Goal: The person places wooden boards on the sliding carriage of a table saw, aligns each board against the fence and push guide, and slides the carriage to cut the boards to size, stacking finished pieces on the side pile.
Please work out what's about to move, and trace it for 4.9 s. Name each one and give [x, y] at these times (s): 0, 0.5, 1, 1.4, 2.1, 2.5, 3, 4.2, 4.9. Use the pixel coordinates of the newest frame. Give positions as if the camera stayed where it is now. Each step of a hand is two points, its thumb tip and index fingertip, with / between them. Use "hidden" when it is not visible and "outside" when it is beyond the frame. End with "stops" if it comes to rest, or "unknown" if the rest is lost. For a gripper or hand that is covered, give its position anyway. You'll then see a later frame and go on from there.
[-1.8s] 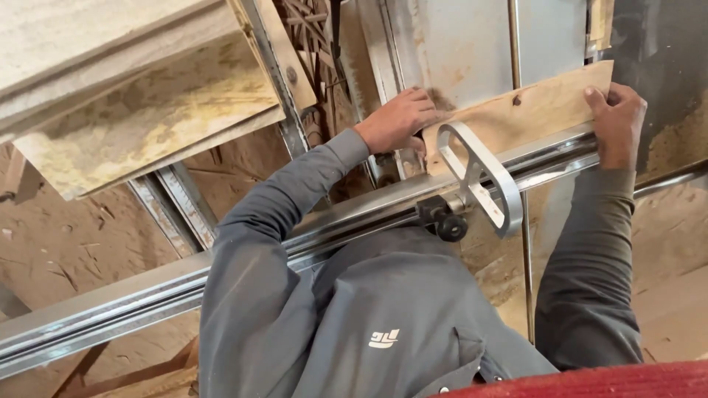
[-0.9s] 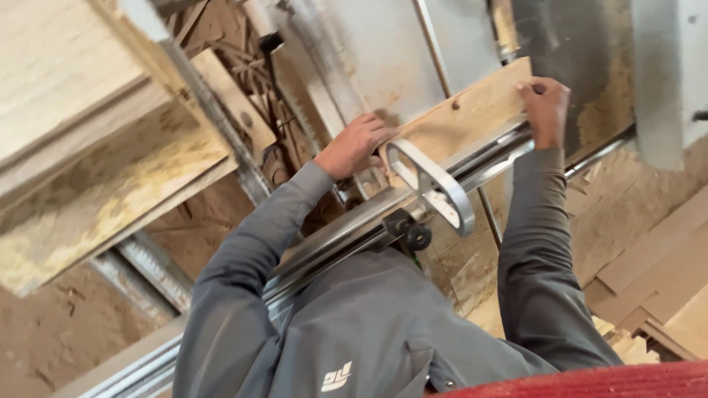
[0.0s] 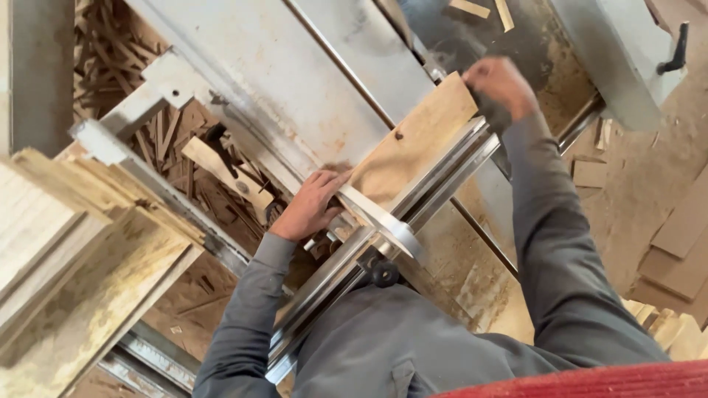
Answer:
wooden board with small dark knot: [409, 146] [403, 144] [414, 143] [408, 140] [402, 142] [379, 138] [408, 146] [456, 119] [408, 138]
sliding saw carriage with aluminium fence: [431, 182] [431, 182] [452, 177] [445, 177] [442, 169] [414, 165] [442, 172] [432, 178] [432, 178]
left hand: [341, 215]/[350, 171] [342, 160]/[349, 143] [385, 160]/[380, 140] [379, 156]/[376, 136] [376, 150]/[372, 127] [362, 144]/[358, 120] [384, 150]/[381, 124] [412, 90]/[423, 98] [371, 164]/[378, 124]
right hand: [461, 73]/[470, 64] [457, 96]/[466, 83] [399, 196]/[401, 194] [397, 194]/[398, 192] [401, 194]/[401, 190] [377, 194]/[378, 186] [406, 203]/[408, 199] [476, 122]/[488, 103] [459, 95]/[467, 84]

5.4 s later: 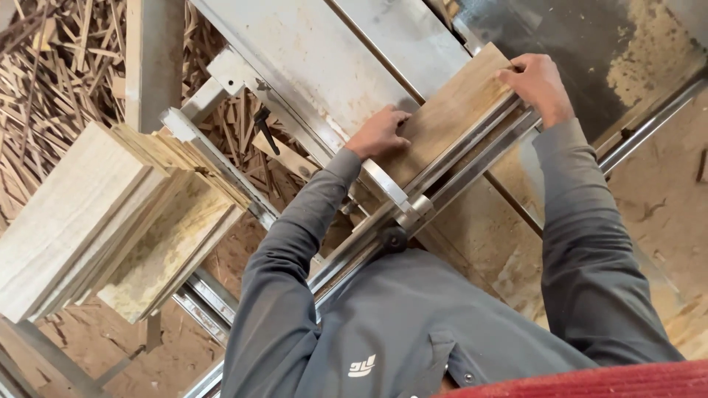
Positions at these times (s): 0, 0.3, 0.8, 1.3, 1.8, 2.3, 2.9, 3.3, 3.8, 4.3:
wooden board with small dark knot: [446, 118] [444, 121] [443, 123] [449, 123] [459, 132] [454, 134] [449, 125] [457, 119] [414, 122] [110, 324]
left hand: [408, 145]/[408, 116] [415, 139]/[403, 124] [419, 142]/[407, 125] [419, 146]/[405, 128] [412, 144]/[397, 123] [414, 136]/[398, 115] [416, 146]/[406, 111] [431, 127]/[428, 121] [342, 154]/[330, 130] [182, 259]/[168, 233]
right hand: [494, 74]/[506, 69] [491, 80]/[504, 74] [490, 91]/[513, 55] [426, 173]/[428, 173] [430, 174]/[432, 176] [427, 177]/[426, 172] [424, 172]/[427, 168] [419, 166]/[425, 167] [426, 158]/[429, 167] [442, 152]/[442, 149]

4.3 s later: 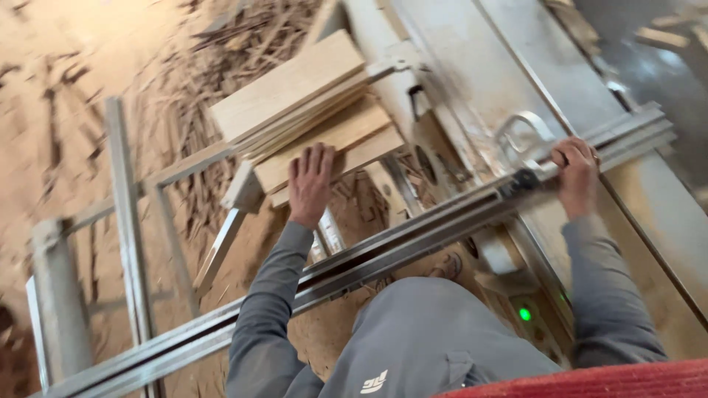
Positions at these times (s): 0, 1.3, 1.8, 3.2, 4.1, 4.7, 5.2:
wooden board with brown patch: hidden outside outside [540, 66] [565, 127] stops
metal loop flip stop: [524, 138] [524, 138] [524, 138] [533, 163] [526, 149] [529, 152] [520, 143]
left hand: [320, 175]/[327, 146] [359, 187]/[346, 162] [437, 235]/[442, 213] [509, 91]/[508, 54] [491, 170]/[513, 138] [502, 173]/[520, 145] [505, 180]/[516, 142]
right hand: [558, 155]/[557, 154] outside outside [527, 201]/[530, 192] [550, 177]/[548, 173] [553, 169]/[551, 167] [549, 140]/[535, 146]

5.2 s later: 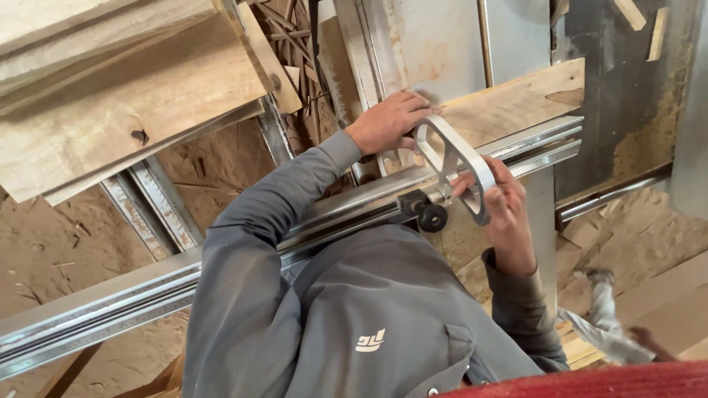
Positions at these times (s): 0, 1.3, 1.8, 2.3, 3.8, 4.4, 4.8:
wooden board with brown patch: [500, 113] [499, 114] [507, 114] [492, 115] [489, 115] [485, 112] [487, 103]
sliding saw carriage with aluminium fence: [498, 158] [498, 158] [498, 158] [498, 158] [513, 160] [505, 156] [506, 150]
left hand: [415, 155]/[441, 111] [409, 149]/[437, 115] [414, 141]/[442, 115] [464, 108]/[482, 87] [452, 99]/[460, 78] [459, 91]/[466, 66] [459, 90]/[466, 72]
right hand: [490, 184]/[468, 167] [550, 103]/[558, 95] [553, 105]/[565, 92] [495, 142]/[518, 130] [478, 155]/[476, 155] [471, 149]/[474, 150] [470, 146]/[471, 150]

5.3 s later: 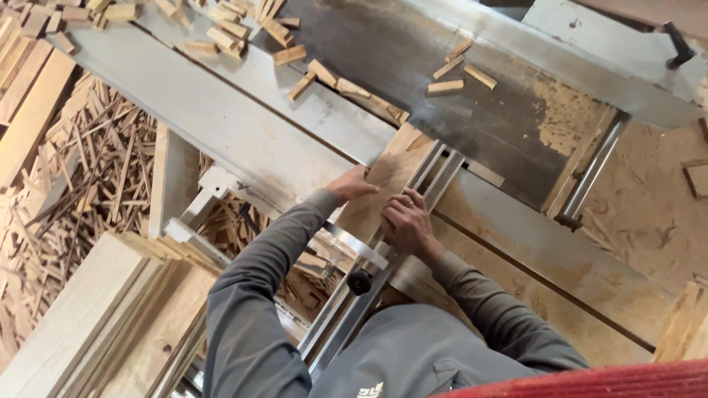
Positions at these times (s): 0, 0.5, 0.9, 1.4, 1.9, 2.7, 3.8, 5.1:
wooden board with brown patch: [385, 182] [422, 143] [390, 162] [393, 174] [397, 178] [415, 171] [398, 192] [385, 183]
left hand: [379, 190]/[378, 181] [390, 169]/[387, 151] [358, 157]/[363, 141] [372, 195]/[373, 172] [374, 208]/[372, 181] [400, 198]/[390, 188] [401, 211]/[383, 194] [376, 202]/[358, 188]
right hand: [383, 217]/[384, 215] [427, 183]/[443, 160] [415, 163]/[409, 146] [429, 137]/[434, 116] [420, 146]/[423, 136] [436, 147]/[446, 133] [385, 230]/[384, 228] [367, 223]/[372, 224]

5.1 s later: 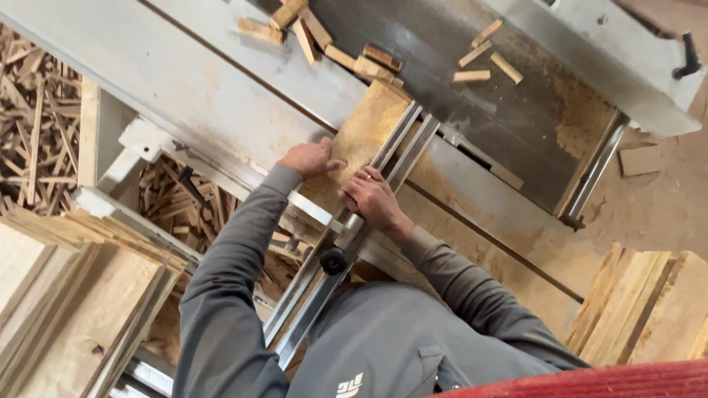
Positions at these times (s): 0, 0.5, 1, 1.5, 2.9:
wooden board with brown patch: [356, 146] [359, 144] [359, 144] [362, 133] [217, 134]
left hand: [344, 166]/[322, 149] [347, 167]/[326, 151] [352, 167]/[332, 143] [357, 161]/[343, 134] [221, 189]/[224, 182]
right hand: [340, 192]/[345, 192] [341, 192]/[348, 192] [343, 188]/[351, 190] [351, 182]/[353, 177] outside

